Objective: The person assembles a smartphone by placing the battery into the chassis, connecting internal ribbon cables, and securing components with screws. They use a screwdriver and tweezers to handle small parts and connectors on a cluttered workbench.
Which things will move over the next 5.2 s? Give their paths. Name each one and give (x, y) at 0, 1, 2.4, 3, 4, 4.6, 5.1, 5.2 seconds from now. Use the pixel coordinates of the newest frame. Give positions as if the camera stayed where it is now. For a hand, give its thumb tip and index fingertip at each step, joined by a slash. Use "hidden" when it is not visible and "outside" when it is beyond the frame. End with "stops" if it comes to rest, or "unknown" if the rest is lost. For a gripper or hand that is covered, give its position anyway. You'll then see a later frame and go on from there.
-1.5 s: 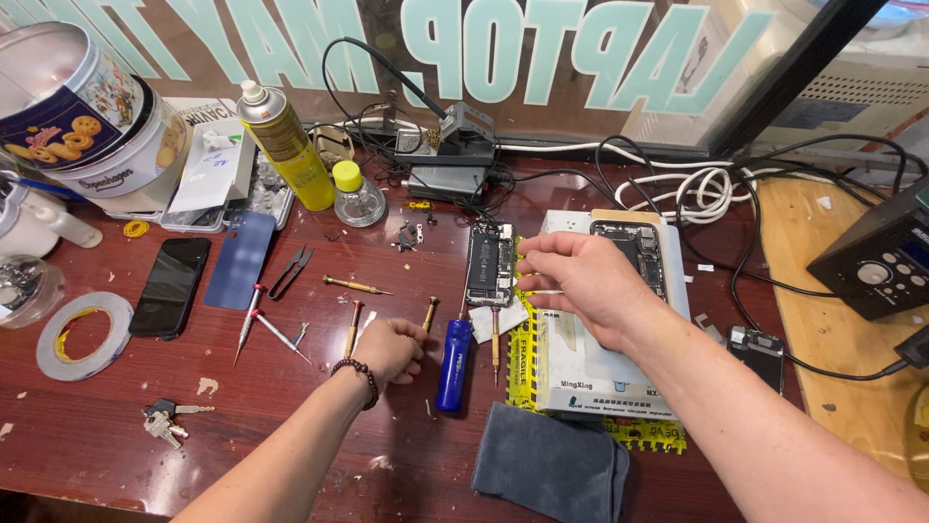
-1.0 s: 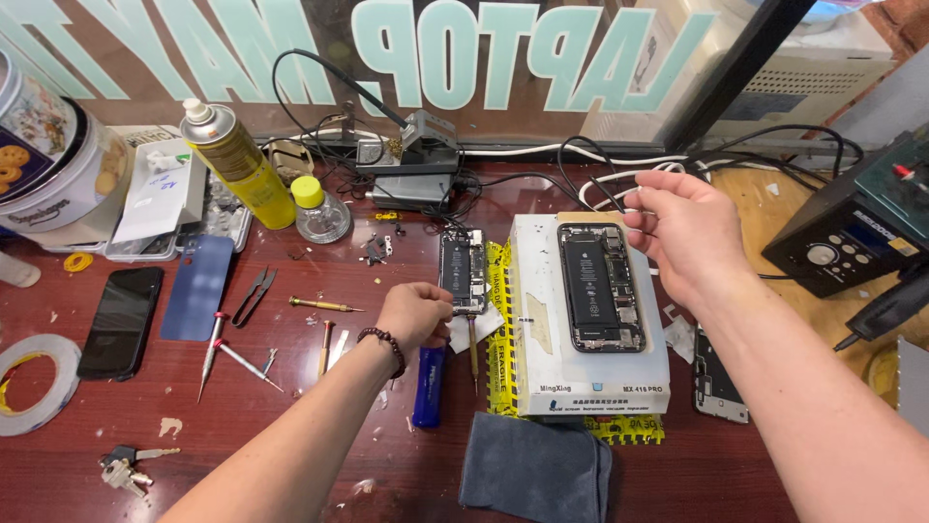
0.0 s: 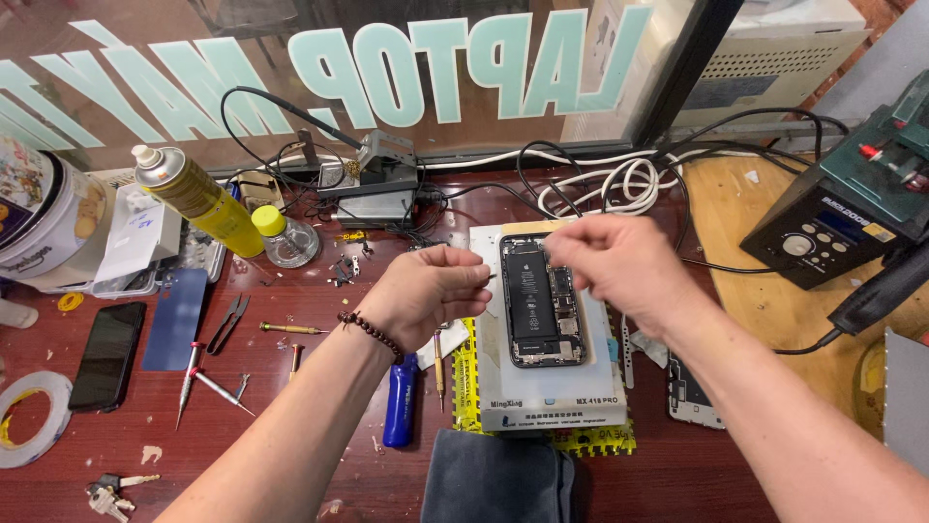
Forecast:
small metal phone bracket: (492, 276) (550, 282) (549, 283) (536, 272) (540, 244) (543, 249) (541, 249) hidden
left hand: (481, 273)/(475, 270) (526, 285)/(536, 268) (538, 277)/(542, 282) (528, 279)/(527, 269) (541, 263)/(530, 247) (525, 253)/(529, 249) (528, 258)/(521, 244) (529, 255)/(522, 242)
right hand: (558, 246)/(553, 244) (561, 284)/(556, 273) (548, 295)/(547, 287) (554, 279)/(561, 253) (550, 252)/(547, 247) (547, 264)/(541, 244) (550, 263)/(545, 240) (553, 259)/(544, 239)

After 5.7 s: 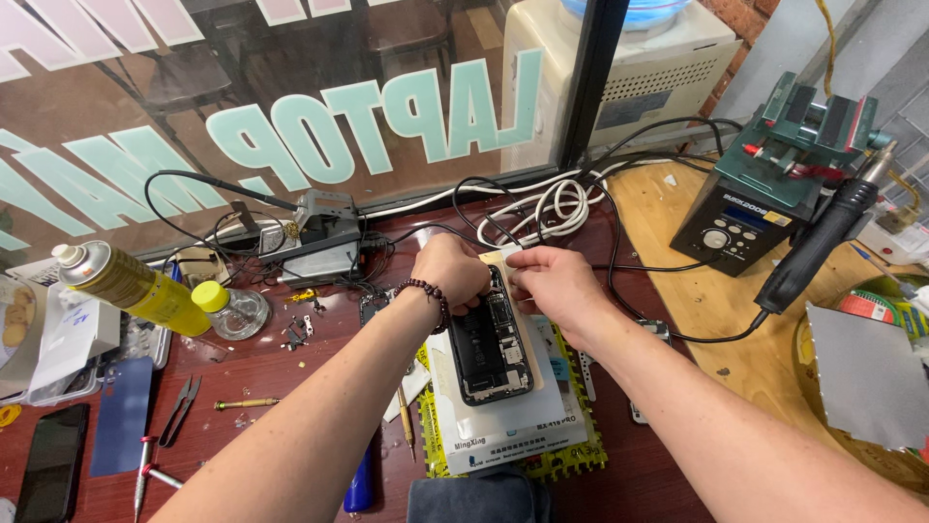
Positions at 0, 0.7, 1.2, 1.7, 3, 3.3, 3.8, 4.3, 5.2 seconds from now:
left hand: (482, 280)/(482, 272) (485, 279)/(478, 271) (491, 280)/(483, 272) (481, 282)/(482, 273) (492, 298)/(478, 278) stops
right hand: (515, 275)/(505, 262) (495, 290)/(497, 270) (493, 292)/(494, 271) (498, 293)/(498, 269) (505, 287)/(502, 269) (498, 288)/(503, 268) (506, 284)/(504, 267) (512, 280)/(507, 267) (501, 287)/(509, 274)

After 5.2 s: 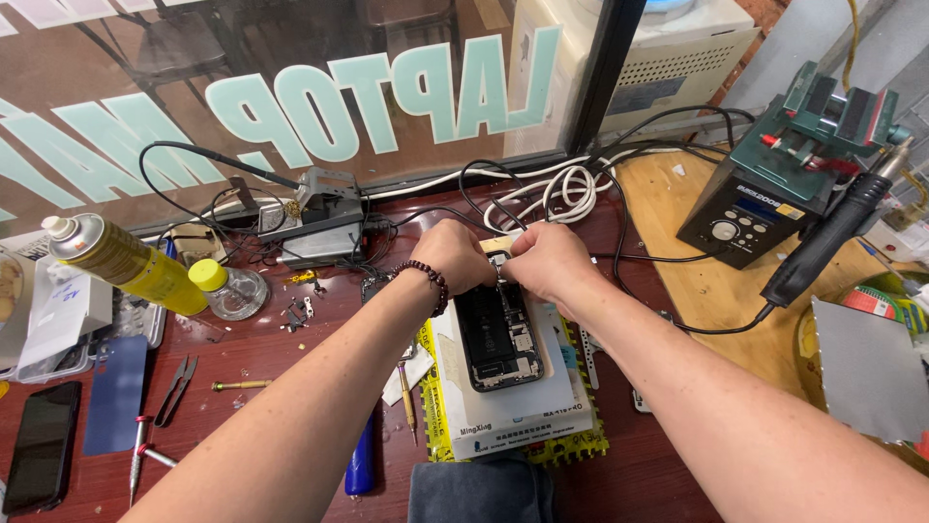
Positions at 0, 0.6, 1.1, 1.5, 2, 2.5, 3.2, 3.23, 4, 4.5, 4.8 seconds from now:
gold screwdriver with purple cap: (406, 400) (406, 400) (406, 400) (406, 400) (406, 400) (406, 400) (406, 344) (406, 342) (406, 276) (401, 305) (418, 298)
left hand: (491, 281)/(478, 266) (493, 282)/(477, 267) (492, 281)/(475, 263) (490, 279)/(475, 263) (488, 276)/(476, 268) (385, 271)/(387, 274) (423, 369)/(416, 369) (421, 364)/(418, 367) (423, 312)/(433, 312) (392, 350)/(391, 370) (365, 356)/(370, 358)
right hand: (503, 273)/(511, 261) (501, 274)/(508, 258) (516, 270)/(512, 261) (518, 267)/(510, 262) (524, 262)/(518, 255) (440, 237)/(433, 225) (416, 295)/(416, 294) (414, 300)/(416, 294) (398, 255)/(401, 265) (398, 298)/(397, 304) (415, 292)/(421, 286)

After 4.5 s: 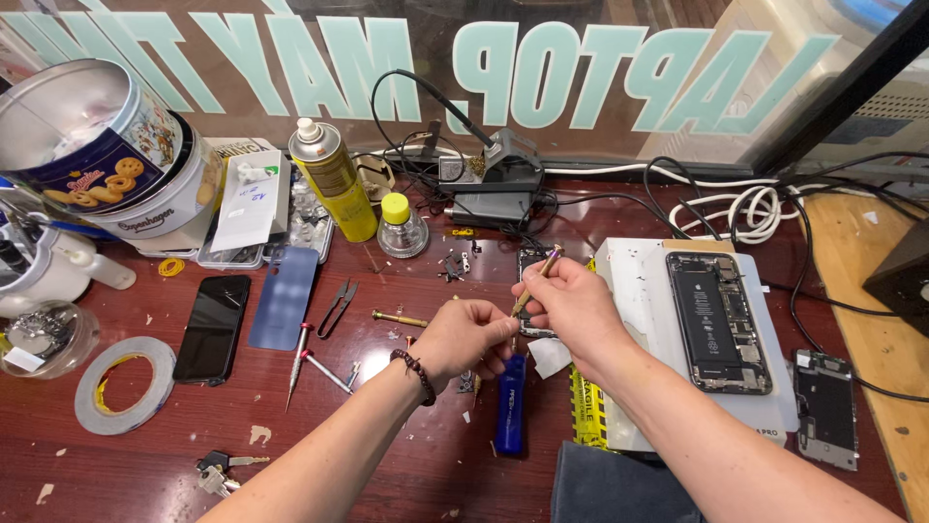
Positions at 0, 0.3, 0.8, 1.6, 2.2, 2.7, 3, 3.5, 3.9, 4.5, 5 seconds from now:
gold screwdriver with purple cap: (536, 282) (538, 279) (536, 278) (546, 249) (710, 246) (737, 265) (733, 268) (735, 268) (750, 269) stops
left hand: (514, 323)/(508, 342) (467, 322)/(472, 325) (446, 310)/(458, 311) (471, 286)/(484, 282) (628, 281)/(615, 269) (662, 292)/(646, 282) (663, 293)/(647, 291) stops
right hand: (533, 274)/(526, 280) (535, 273)/(540, 268) (529, 276)/(539, 273) (545, 244)/(553, 243) (719, 225)/(708, 233) (745, 241)/(732, 249) (738, 246)/(723, 258) (736, 252)/(728, 256) (758, 252)/(754, 244) (755, 254)/(750, 247) (753, 257)/(747, 252)

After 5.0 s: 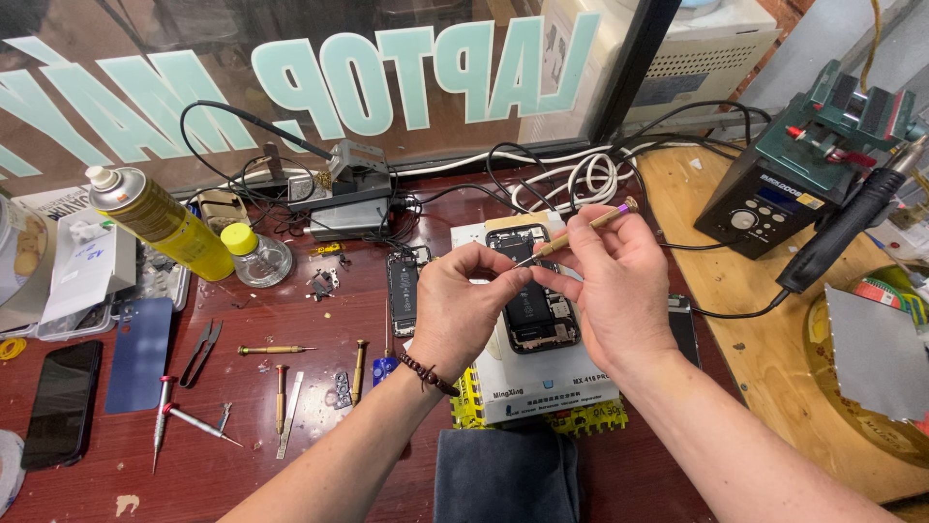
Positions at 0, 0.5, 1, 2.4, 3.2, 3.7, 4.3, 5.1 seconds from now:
gold screwdriver with purple cap: (576, 234) (580, 235) (584, 235) (487, 218) (333, 351) (315, 363) stops
left hand: (525, 272)/(512, 276) (531, 272)/(516, 276) (533, 275)/(516, 270) (465, 265)/(456, 270) (232, 406)/(224, 410) (260, 395)/(258, 395) (368, 288)/(368, 300) (398, 294)/(381, 298)
right hand: (579, 222)/(578, 217) (581, 219)/(581, 216) (586, 215)/(587, 210) (505, 211)/(527, 182) (378, 352)/(390, 355) (401, 285)/(401, 286) (419, 266)/(418, 271) (407, 284)/(403, 281)

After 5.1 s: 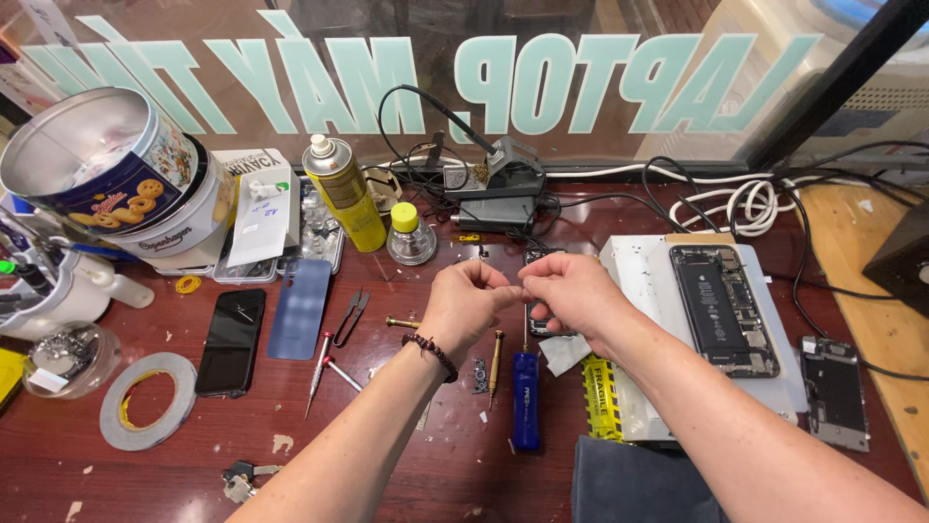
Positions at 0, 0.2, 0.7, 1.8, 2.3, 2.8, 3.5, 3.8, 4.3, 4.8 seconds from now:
gray precision screwdriver: hidden hidden hidden hidden (278, 269) (563, 230) (732, 194) (758, 187) (780, 191) (769, 197)
left hand: (523, 291)/(504, 292) (512, 293)/(499, 296) (379, 305)/(371, 306) (18, 263)/(15, 267) (253, 236)/(250, 237) (477, 252)/(466, 257) (642, 255)/(622, 256) (678, 256)/(662, 256) (692, 250)/(675, 251) (689, 256)/(673, 256)
right hand: (529, 282)/(521, 279) (524, 287)/(517, 275) (402, 297)/(392, 291) (208, 282)/(211, 277) (282, 287)/(295, 275) (545, 232)/(544, 226) (732, 190)/(798, 138) (760, 184)/(833, 125) (777, 187)/(851, 136) (769, 193)/(837, 143)

